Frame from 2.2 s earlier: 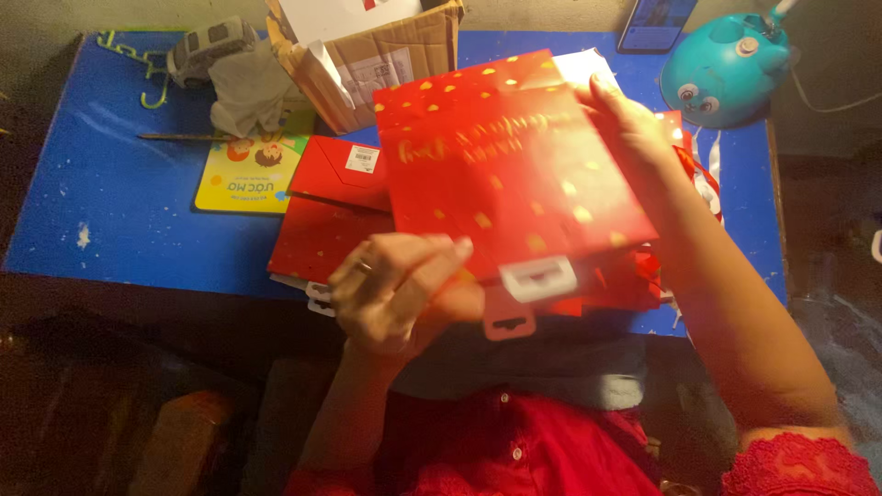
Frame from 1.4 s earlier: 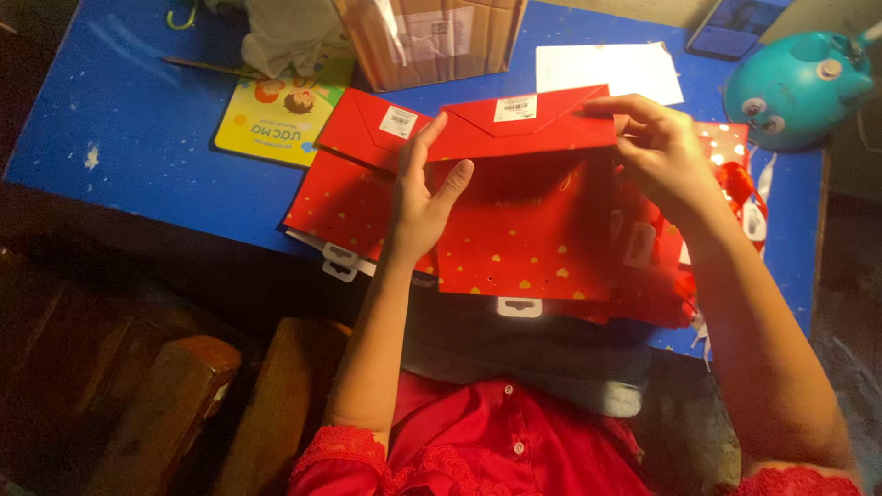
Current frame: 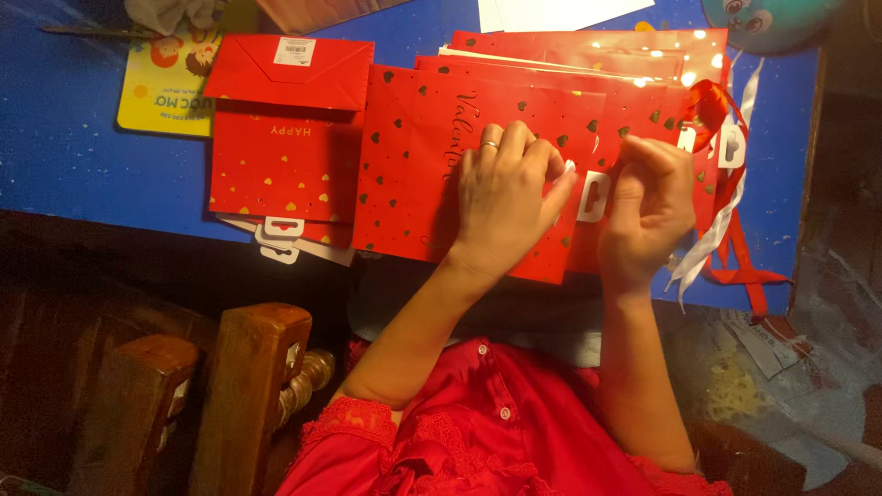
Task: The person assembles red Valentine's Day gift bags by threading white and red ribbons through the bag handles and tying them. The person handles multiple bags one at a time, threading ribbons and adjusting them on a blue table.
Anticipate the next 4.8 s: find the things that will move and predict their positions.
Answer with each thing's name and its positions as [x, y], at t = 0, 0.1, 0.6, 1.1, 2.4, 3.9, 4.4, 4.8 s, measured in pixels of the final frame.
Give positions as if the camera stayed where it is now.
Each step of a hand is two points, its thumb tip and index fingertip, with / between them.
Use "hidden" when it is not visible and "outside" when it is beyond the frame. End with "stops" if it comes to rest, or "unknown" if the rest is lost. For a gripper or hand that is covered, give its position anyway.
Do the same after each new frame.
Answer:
white satin ribbon: [568, 169] [567, 172] [542, 185] [537, 190] [533, 216] [516, 199] [513, 192] [501, 199]
left hand: [573, 178]/[551, 173] [567, 179]/[549, 179] [541, 183]/[529, 183] [534, 194]/[520, 191] [534, 192]/[524, 191] [543, 189]/[529, 185] [541, 192]/[530, 176] [539, 189]/[528, 185]
right hand: [628, 166]/[628, 145] [625, 172]/[624, 152] [603, 174]/[603, 141] [543, 197]/[557, 184] [563, 193]/[567, 180] [560, 200]/[566, 188] stops

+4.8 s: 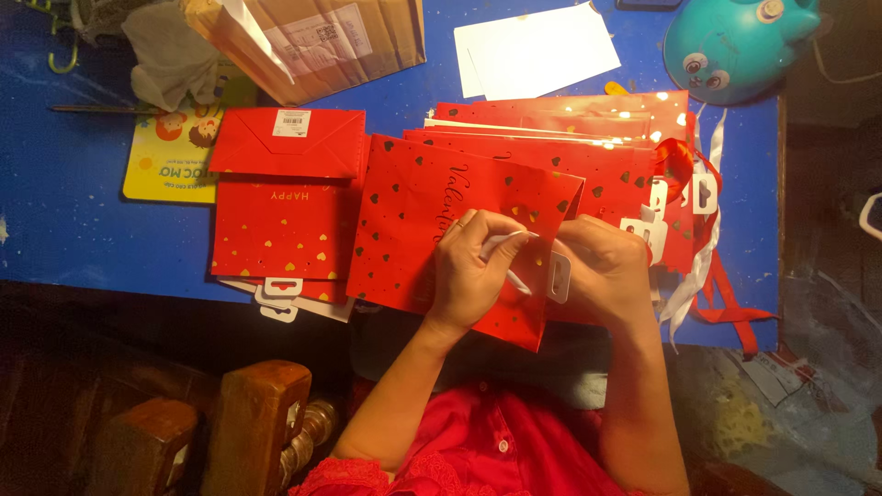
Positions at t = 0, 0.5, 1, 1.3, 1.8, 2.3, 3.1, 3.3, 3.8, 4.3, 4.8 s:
white satin ribbon: [491, 249] [492, 251] [479, 244] [494, 248] [480, 242] [476, 251] [448, 264] [434, 264] [465, 281] [458, 275] [453, 277]
left hand: [527, 236]/[516, 233] [536, 238]/[528, 231] [522, 233]/[511, 228] [533, 239]/[523, 232] [530, 241]/[515, 223] [514, 230]/[507, 228] [517, 233]/[513, 230] [506, 235]/[504, 234] [537, 245]/[532, 229] [533, 247]/[528, 235] [529, 239]/[525, 234]

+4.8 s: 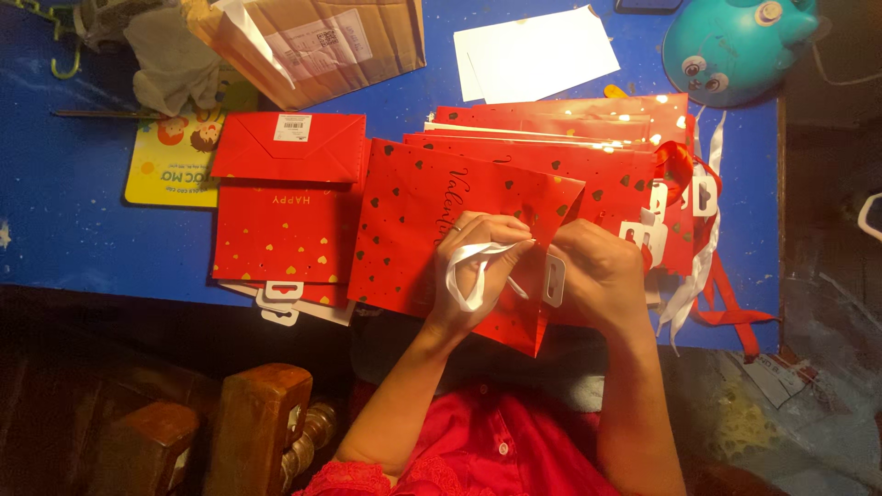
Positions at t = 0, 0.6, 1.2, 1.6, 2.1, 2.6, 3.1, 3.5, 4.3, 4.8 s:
red Valentine's gift bag with hearts and script lettering: [463, 242] [464, 243] [464, 242] [462, 242] [465, 239] [468, 213] stops
white satin ribbon: [453, 280] [458, 282] [458, 283] [454, 283] [430, 245] [432, 226] stops
left hand: [529, 242]/[526, 237] [532, 245]/[525, 240] [537, 246]/[529, 237] [522, 243]/[517, 238] [462, 266]/[420, 235] [540, 242]/[528, 238] [529, 256]/[521, 250] [537, 255]/[528, 246] [536, 253]/[532, 246] [526, 256]/[526, 246]
right hand: [550, 252]/[553, 243] [551, 251]/[554, 244] [555, 252]/[560, 246] [548, 249]/[553, 241] [569, 242]/[559, 224] [590, 230]/[572, 207] [554, 272]/[551, 237] [564, 251]/[558, 236] [579, 237]/[583, 233] [561, 266]/[557, 254]

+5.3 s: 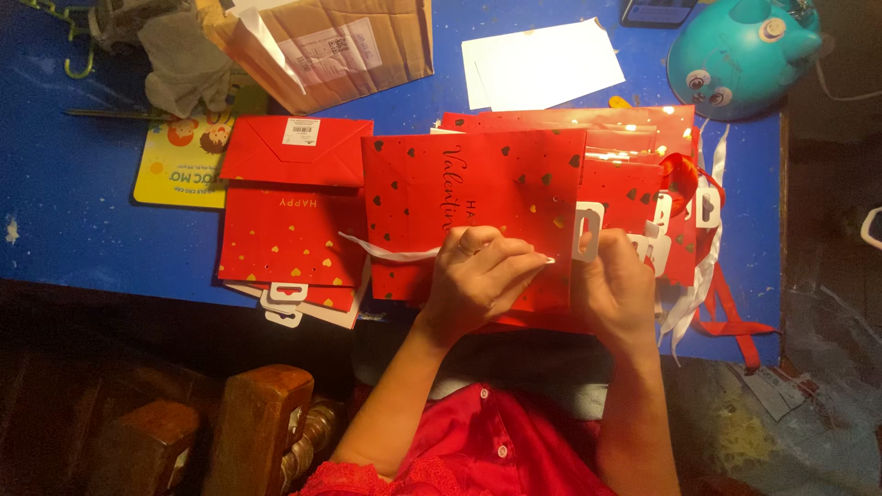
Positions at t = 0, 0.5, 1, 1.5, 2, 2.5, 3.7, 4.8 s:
white satin ribbon: [429, 254] [426, 258] [428, 248] [429, 246] [548, 255] stops
right hand: [582, 245]/[579, 256] [562, 266]/[558, 246] [598, 247]/[593, 244] [564, 261]/[563, 250] [576, 257]/[579, 234] [581, 247]/[581, 252] [580, 242]/[587, 239] [566, 259]/[564, 246]

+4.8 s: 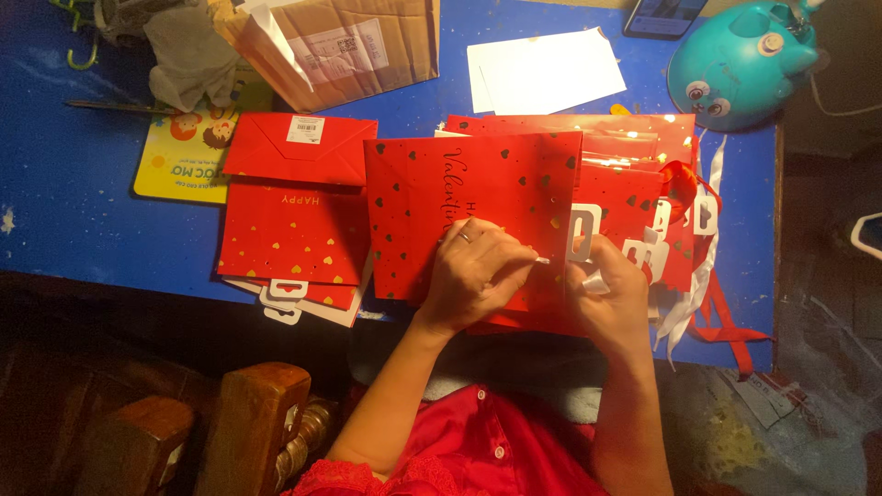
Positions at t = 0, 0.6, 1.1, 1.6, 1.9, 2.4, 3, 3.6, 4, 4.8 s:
white satin ribbon: [544, 260] [526, 256] [537, 261] [539, 265] [541, 265] [591, 279] [601, 272] [598, 275] [609, 269] [593, 276]
left hand: [529, 263]/[532, 256] [495, 248]/[500, 241] [516, 260]/[529, 241] [517, 266]/[527, 253] [524, 271]/[530, 253] [537, 272]/[542, 253] [537, 269]/[532, 263] stops
right hand: [564, 263]/[563, 250] [567, 262]/[566, 248] [578, 253]/[581, 252] [566, 271]/[561, 243] [573, 257]/[577, 255] [560, 268]/[564, 241] [572, 255]/[573, 252] [569, 265]/[567, 254] [578, 254]/[582, 249] [563, 265]/[566, 248]

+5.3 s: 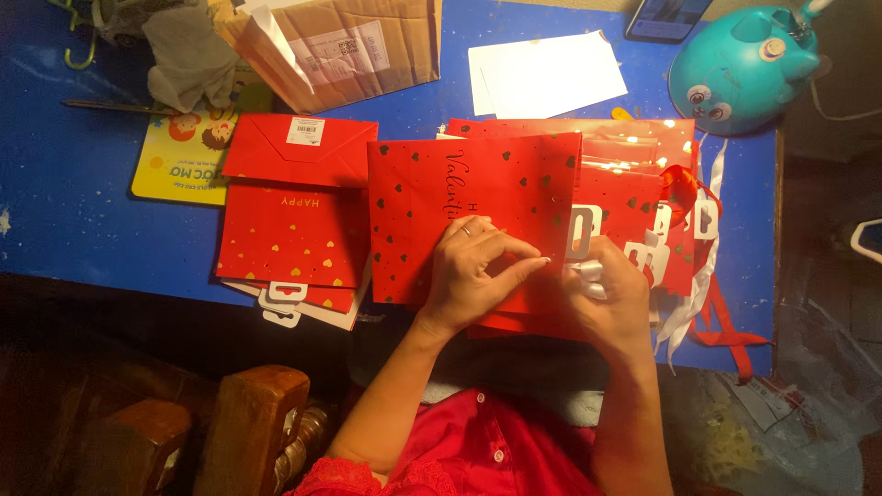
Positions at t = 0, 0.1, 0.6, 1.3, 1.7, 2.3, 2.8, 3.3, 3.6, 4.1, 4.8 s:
white satin ribbon: [590, 277] [590, 276] [584, 279] [591, 281] [597, 283] [598, 282] [640, 294] [645, 334] [638, 289] [756, 235] [706, 253]
left hand: [540, 262]/[526, 255] [542, 260]/[528, 254] [544, 256]/[530, 255] [543, 255]/[533, 253] [543, 263]/[537, 259] [552, 270]/[542, 263] [556, 261]/[537, 240] [570, 300]/[578, 280] [537, 231]/[543, 218] [769, 103]/[775, 68] [565, 320]/[556, 206]
right hand: [563, 265]/[566, 253] [565, 263]/[570, 250] [562, 269]/[563, 246] [561, 266]/[562, 249] [569, 259]/[576, 252] [574, 262]/[572, 257] [603, 267]/[609, 246] [610, 312]/[604, 285] [673, 317]/[669, 303] [731, 342]/[742, 317] [692, 302]/[697, 281]

